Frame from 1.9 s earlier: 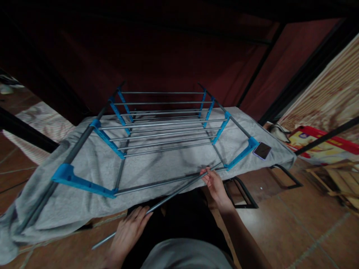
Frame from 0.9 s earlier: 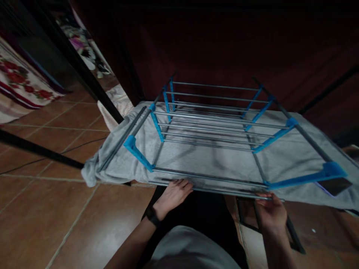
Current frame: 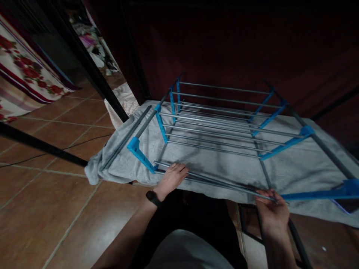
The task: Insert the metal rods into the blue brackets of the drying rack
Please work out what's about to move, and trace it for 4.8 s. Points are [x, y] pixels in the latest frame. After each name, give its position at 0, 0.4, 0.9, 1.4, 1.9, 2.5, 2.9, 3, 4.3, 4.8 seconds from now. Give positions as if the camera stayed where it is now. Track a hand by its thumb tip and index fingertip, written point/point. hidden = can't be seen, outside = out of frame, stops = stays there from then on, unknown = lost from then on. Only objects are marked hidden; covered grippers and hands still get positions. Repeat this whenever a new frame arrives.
thin gray metal rod: [212, 180] [209, 168] [208, 166] [207, 163] [207, 162] [212, 165] [209, 165] [210, 165] [208, 163] [206, 160]
left hand: [188, 175]/[187, 175] [188, 167]/[188, 166] [189, 164]/[188, 165] [189, 163]/[189, 162] [189, 161]/[189, 160] [187, 162]/[188, 162] [187, 162]/[188, 162] [188, 162]/[188, 162] [190, 164]/[191, 162] [193, 161]/[196, 159]
right hand: [271, 193]/[274, 194] [250, 175]/[254, 171] [249, 171]/[251, 169] [251, 170]/[254, 169] [249, 170]/[253, 169] [256, 174]/[259, 171] [256, 174]/[258, 172] [256, 173]/[258, 172] [217, 165]/[219, 164] [222, 170]/[220, 162]

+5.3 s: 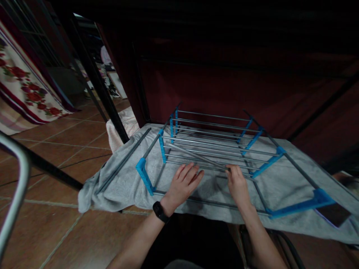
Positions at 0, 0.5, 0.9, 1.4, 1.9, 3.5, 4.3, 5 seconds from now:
thin gray metal rod: [216, 164] [251, 165] [236, 172] [212, 185] [212, 186] [207, 184] stops
left hand: [192, 181]/[203, 174] [191, 185]/[197, 176] [179, 184]/[187, 176] [176, 185]/[179, 184] [179, 185]/[177, 184] [184, 183]/[185, 182] [182, 179]/[183, 178] [174, 181]/[179, 181]
right hand: [227, 173]/[224, 169] [243, 166]/[249, 167] [221, 172]/[224, 170] [243, 186]/[245, 183] [252, 190]/[254, 187] [248, 190]/[248, 188] [245, 186]/[247, 186] [246, 191]/[247, 189]

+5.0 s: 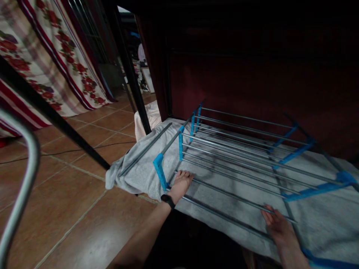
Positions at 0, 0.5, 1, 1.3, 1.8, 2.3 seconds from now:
left hand: [189, 180]/[193, 181] [194, 184]/[195, 184] stops

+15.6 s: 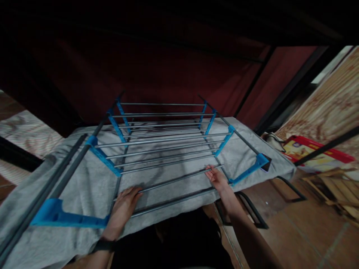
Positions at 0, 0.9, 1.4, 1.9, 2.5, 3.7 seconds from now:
left hand: [141, 194]/[143, 191] [144, 191]/[146, 187] [163, 184]/[165, 181] [166, 185]/[165, 182] stops
right hand: [214, 166]/[212, 163] [191, 173]/[192, 171] [192, 172]/[192, 172] stops

